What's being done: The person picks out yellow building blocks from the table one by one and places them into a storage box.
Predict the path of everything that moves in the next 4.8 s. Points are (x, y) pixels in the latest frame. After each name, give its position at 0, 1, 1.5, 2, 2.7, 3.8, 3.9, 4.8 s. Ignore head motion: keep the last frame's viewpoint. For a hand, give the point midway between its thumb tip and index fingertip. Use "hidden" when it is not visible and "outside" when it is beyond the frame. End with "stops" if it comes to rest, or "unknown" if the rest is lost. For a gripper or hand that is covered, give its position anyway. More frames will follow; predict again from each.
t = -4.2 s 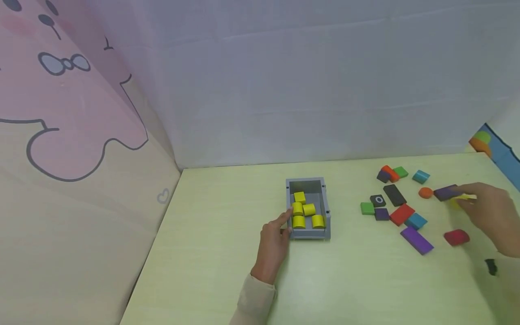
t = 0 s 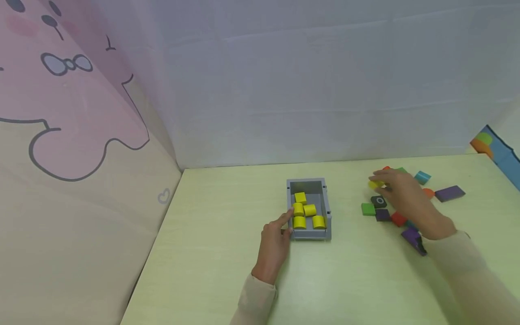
yellow building block: (376, 184) (351, 187) (336, 186) (325, 188) (313, 192) (308, 198) (308, 198) hidden
right hand: (373, 186) (348, 189) (333, 189) (323, 190) (311, 195) (309, 199) stops

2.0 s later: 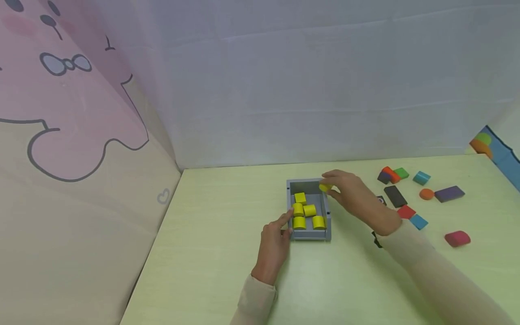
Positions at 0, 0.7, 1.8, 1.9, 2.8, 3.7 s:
yellow building block: (325, 188) (313, 193) (308, 198) (308, 198) hidden hidden
right hand: (323, 190) (311, 195) (309, 200) (309, 200) (306, 202) (304, 201)

